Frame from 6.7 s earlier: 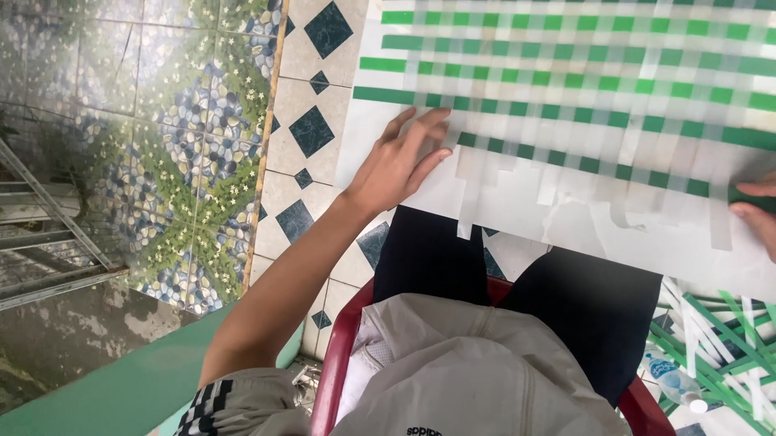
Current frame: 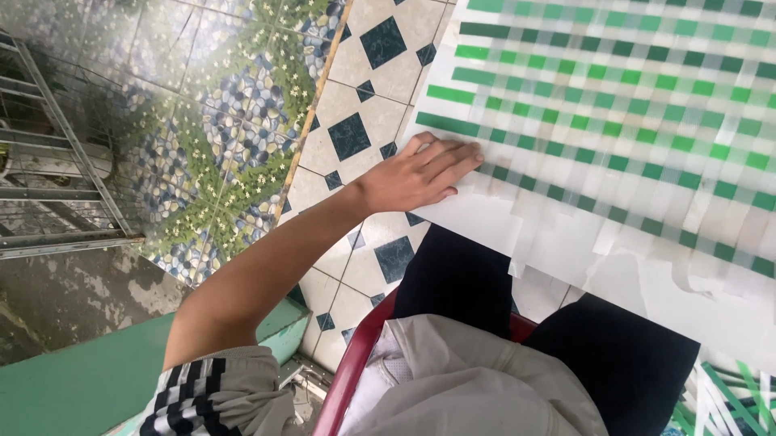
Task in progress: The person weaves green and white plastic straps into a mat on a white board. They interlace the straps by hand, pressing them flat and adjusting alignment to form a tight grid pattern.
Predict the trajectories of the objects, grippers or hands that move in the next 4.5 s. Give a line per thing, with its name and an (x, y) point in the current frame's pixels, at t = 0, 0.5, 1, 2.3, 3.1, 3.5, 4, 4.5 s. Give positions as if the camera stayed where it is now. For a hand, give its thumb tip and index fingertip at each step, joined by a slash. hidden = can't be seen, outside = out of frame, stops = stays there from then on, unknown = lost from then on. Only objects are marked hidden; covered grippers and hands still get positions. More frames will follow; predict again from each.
long dark green plastic strap: (643, 224) (645, 225) (660, 228) (645, 215) (660, 219) (641, 220) (625, 212) (622, 207)
left hand: (457, 193)/(480, 159) (458, 192)/(483, 156) (460, 194)/(477, 152) (535, 216)/(551, 157) (521, 181)/(544, 154) (506, 185)/(540, 155) (517, 186)/(545, 162) (524, 183)/(545, 164)

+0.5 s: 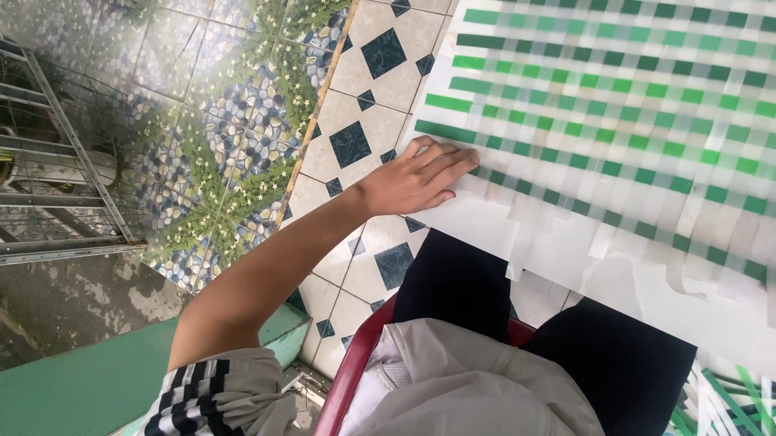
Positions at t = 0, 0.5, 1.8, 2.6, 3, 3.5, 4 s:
long dark green plastic strap: (637, 226) (655, 232) (640, 219) (651, 221) (634, 223) (618, 215) (618, 211)
left hand: (455, 195)/(479, 160) (458, 198)/(474, 156) (530, 219)/(545, 161) (517, 185)/(539, 158) (502, 189)/(535, 160) (513, 190)/(540, 167) (519, 186)/(540, 168)

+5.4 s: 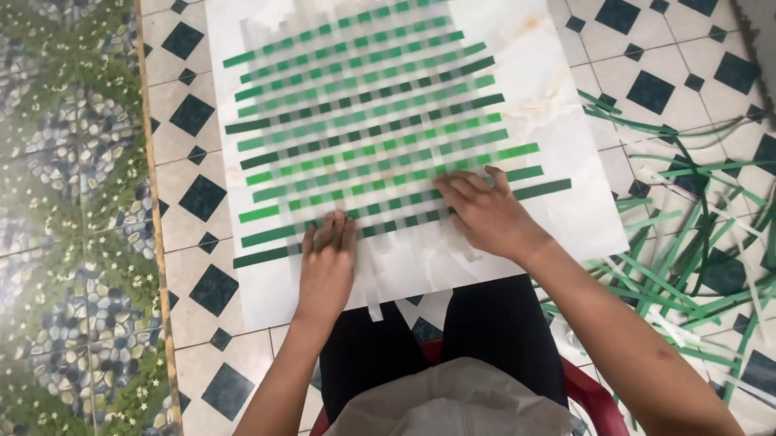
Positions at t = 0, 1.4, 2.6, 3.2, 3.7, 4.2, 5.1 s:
long dark green plastic strap: (404, 223) (421, 217) (416, 220) (418, 223) (419, 223) (421, 225) (409, 225)
right hand: (457, 216)/(438, 183) (462, 213)/(443, 186) (462, 219)/(444, 193) (465, 218)/(445, 194) (565, 193)/(559, 175) (567, 199)/(570, 187) (471, 224)/(456, 172)

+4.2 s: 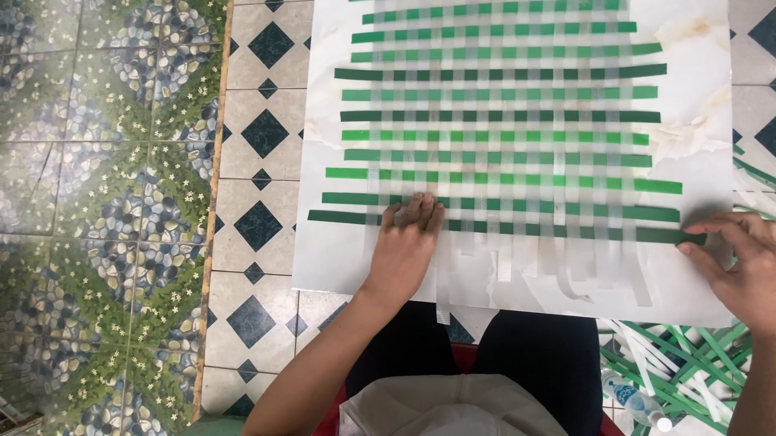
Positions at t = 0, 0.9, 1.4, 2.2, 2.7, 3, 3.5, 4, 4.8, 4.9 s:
left hand: (421, 229)/(436, 210) (423, 237)/(436, 207) (426, 232)/(436, 209) (416, 226)/(438, 207) (437, 204)/(457, 164) (443, 205)/(445, 166) (434, 202)/(458, 168) (430, 234)/(447, 169) (434, 225)/(459, 175) (436, 223)/(457, 176)
right hand: (686, 242)/(694, 231) (577, 248)/(578, 185) (561, 244)/(555, 186) (561, 235)/(552, 182) (526, 214)/(522, 148) (519, 215)/(520, 150) (525, 197)/(518, 164) (518, 236)/(518, 158) (531, 236)/(513, 178) (530, 238)/(513, 172)

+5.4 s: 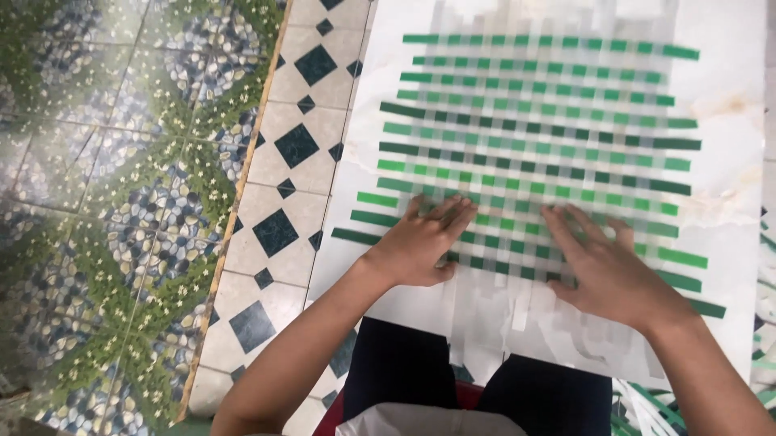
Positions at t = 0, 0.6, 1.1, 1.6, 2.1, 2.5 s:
left hand: (455, 264)/(473, 209) (524, 158)/(507, 119) (514, 153)/(528, 126) (516, 154)/(523, 131) (515, 150)/(513, 102) (516, 132)/(508, 115)
right hand: (547, 285)/(540, 207) (529, 166)/(563, 122) (533, 161)/(554, 134) (532, 167)/(556, 134) (536, 146)/(552, 108) (538, 136)/(561, 104)

